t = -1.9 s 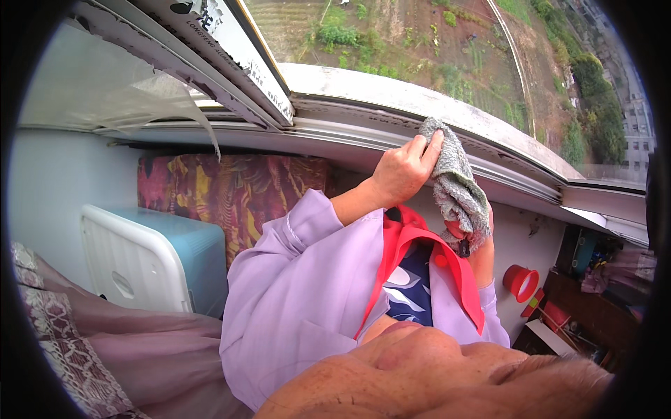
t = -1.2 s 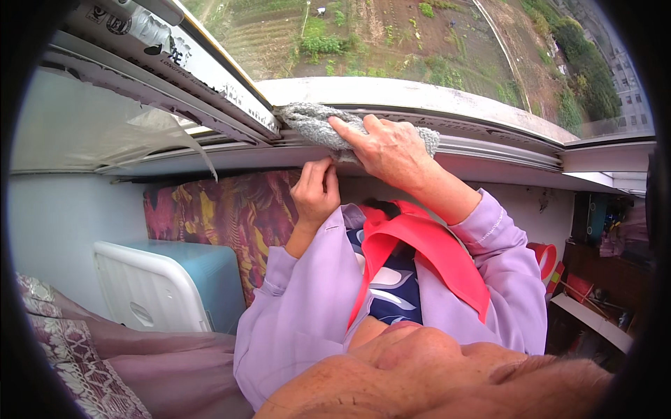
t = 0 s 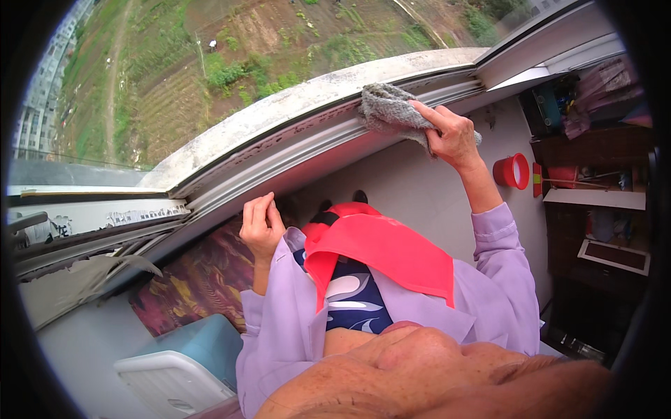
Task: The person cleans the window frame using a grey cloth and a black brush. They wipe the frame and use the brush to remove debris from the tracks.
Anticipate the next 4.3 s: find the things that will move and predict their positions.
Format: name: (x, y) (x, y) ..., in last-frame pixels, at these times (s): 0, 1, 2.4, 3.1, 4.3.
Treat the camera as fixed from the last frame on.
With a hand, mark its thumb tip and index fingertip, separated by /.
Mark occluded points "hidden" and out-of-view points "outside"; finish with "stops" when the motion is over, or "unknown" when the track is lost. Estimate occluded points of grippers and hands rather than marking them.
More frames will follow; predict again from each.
grey cloth: (396, 111) (223, 191) (224, 208) (241, 201) (227, 193)
left hand: (270, 201)/(272, 194) (233, 216)/(229, 211) (213, 219)/(194, 208) (229, 206)/(209, 194) (226, 198)/(227, 184)
right hand: (428, 126)/(411, 101) (267, 187)/(228, 182) (227, 199)/(223, 204) (248, 195)/(242, 199) (263, 222)/(230, 207)

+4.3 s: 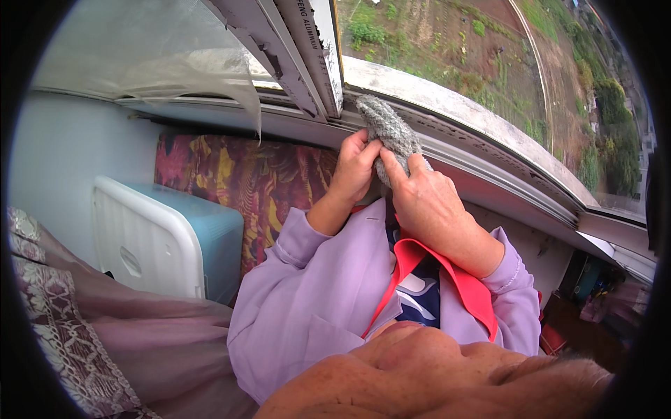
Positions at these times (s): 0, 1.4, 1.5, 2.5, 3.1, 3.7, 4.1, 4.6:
grey cloth: (390, 134) (383, 118) (382, 120) (453, 160) (487, 185) (505, 191) (531, 208) (544, 238)
left hand: (379, 136)/(389, 127) (364, 117)/(378, 117) (363, 115)/(378, 115) (448, 153)/(449, 160) (487, 177)/(485, 183) (507, 182)/(503, 185) (535, 202)/(528, 205) (542, 236)/(540, 229)
right hand: (404, 185)/(391, 148) (393, 171)/(383, 134) (391, 168)/(382, 132) (450, 215)/(455, 170) (475, 234)/(491, 195) (496, 229)/(510, 198) (516, 242)/(536, 214) (545, 257)/(532, 226)

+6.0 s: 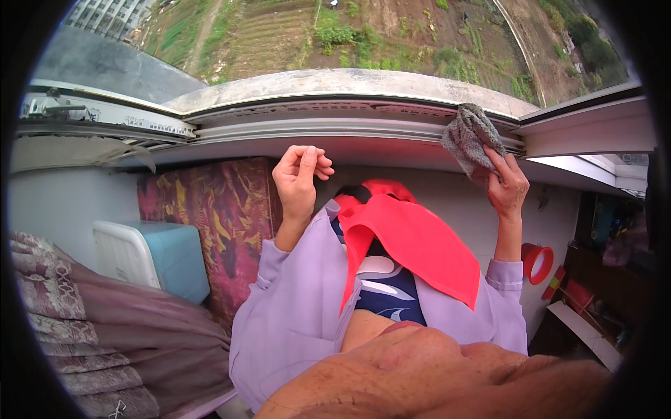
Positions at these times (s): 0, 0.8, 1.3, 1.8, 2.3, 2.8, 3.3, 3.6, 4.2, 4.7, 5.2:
grey cloth: (471, 140) (454, 154) (456, 158) (415, 178) (407, 170) (408, 155) (395, 153) (393, 158) (381, 158) (377, 156) (396, 150)
sliding window panel with screen: (89, 138) (89, 138) (89, 138) (89, 138) (89, 138) (94, 149) (80, 133) (82, 128) (81, 124) (84, 108) (111, 93)
left hand: (310, 148)/(319, 153) (280, 147)/(290, 149) (288, 121)/(280, 111) (294, 110)/(287, 96) (172, 156)/(161, 156) (169, 138)/(157, 139) (165, 122)/(147, 134) (165, 117)/(145, 129) (173, 115)/(155, 124) (210, 117)/(184, 119) (265, 120)/(233, 110)
right hand: (496, 171)/(488, 147) (469, 180)/(467, 160) (467, 187)/(467, 169) (438, 213)/(431, 191) (436, 203)/(425, 181) (429, 189)/(426, 168) (410, 194)/(412, 169) (406, 199)/(407, 172) (398, 199)/(394, 173) (395, 195)/(390, 171) (411, 185)/(414, 164)

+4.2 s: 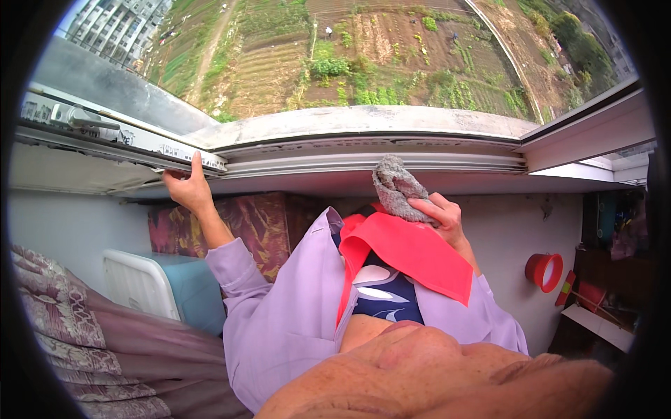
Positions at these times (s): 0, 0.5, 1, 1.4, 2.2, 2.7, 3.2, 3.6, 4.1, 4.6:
grey cloth: (399, 189) (395, 187) (412, 179) (470, 171) (542, 221) (541, 242) (531, 227) (491, 200) (411, 181) (345, 189)
sliding window panel with screen: (100, 152) (105, 135) (133, 123) (237, 86) (371, 88) (400, 81) (384, 79) (365, 64) stops
left hand: (196, 151)/(176, 159) (236, 154)/(209, 155) (293, 158)/(262, 148) (366, 164)/(334, 133) (500, 181)/(499, 138) (529, 180)/(535, 141) (529, 185)/(533, 146) (480, 189)/(489, 187) (410, 193)/(407, 174) (324, 217)/(329, 190)
right hand: (417, 224)/(413, 200) (414, 220)/(409, 200) (428, 210)/(429, 191) (475, 204)/(482, 183) (529, 250)/(541, 234) (530, 266)/(542, 253) (520, 256)/(535, 241) (496, 228)/(503, 207) (444, 222)/(437, 176) (390, 220)/(386, 198)

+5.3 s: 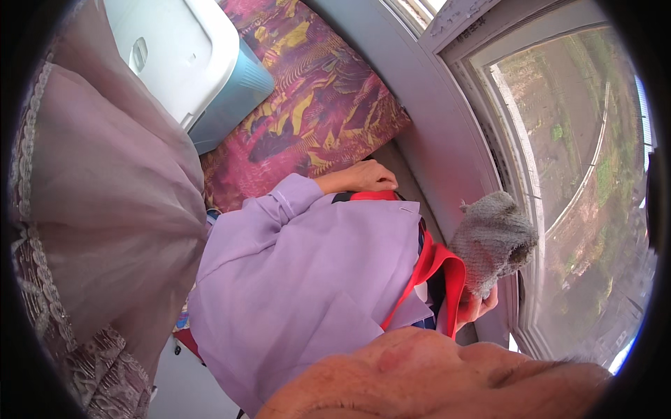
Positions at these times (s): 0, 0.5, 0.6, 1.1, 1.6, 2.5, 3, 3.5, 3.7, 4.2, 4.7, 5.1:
grey cloth: (493, 239) (467, 236) (458, 246) (468, 210) (456, 170) hidden outside outside hidden (308, 42) (300, 43) (300, 43)
black brush: hidden hidden hidden hidden (439, 288) (447, 233) (452, 184) (413, 146) (395, 93) (371, 31) (377, 40) outside
left hand: (391, 188)/(393, 184) (447, 276)/(478, 244) (444, 278)/(467, 255) (487, 230)/(503, 211) (488, 131)/(490, 139) unknown
right hand: (466, 285)/(483, 277) (448, 283)/(466, 270) (442, 280)/(460, 267) (447, 255)/(465, 244) (431, 271)/(455, 266) (435, 270)/(440, 246) (449, 217)/(440, 205) (438, 183)/(432, 171) (420, 132)/(417, 119) (384, 79)/(390, 49) (364, 39)/(373, 26) (412, 45)/(434, 16)

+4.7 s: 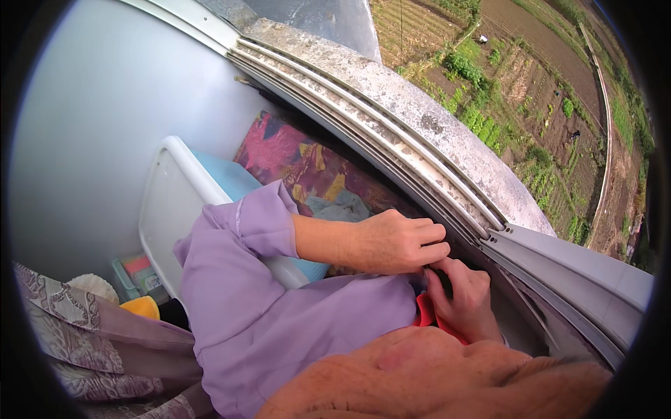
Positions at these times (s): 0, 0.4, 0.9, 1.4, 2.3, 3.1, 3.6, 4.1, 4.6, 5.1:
black brush: (440, 277) (441, 124) (489, 167) (470, 175) (447, 138) (442, 154) (417, 112) (434, 138) (373, 90) (323, 67)
left hand: (423, 264)/(431, 250) (441, 138)/(450, 118) (485, 170)/(491, 157) (461, 172)/(467, 162) (441, 133)/(445, 125) (444, 162)/(451, 157) (425, 123)/(429, 118) (438, 143)/(443, 139) (372, 88)/(377, 87) (320, 61)/(323, 61)
right hand: (428, 273)/(435, 263) (474, 329)/(492, 323) (531, 367)/(548, 355) (541, 350)/(550, 348) (538, 362)/(548, 353) (539, 354)/(547, 344) (539, 359)/(552, 351) (540, 353)/(552, 342) (540, 349)/(553, 338) (538, 347)/(552, 335)

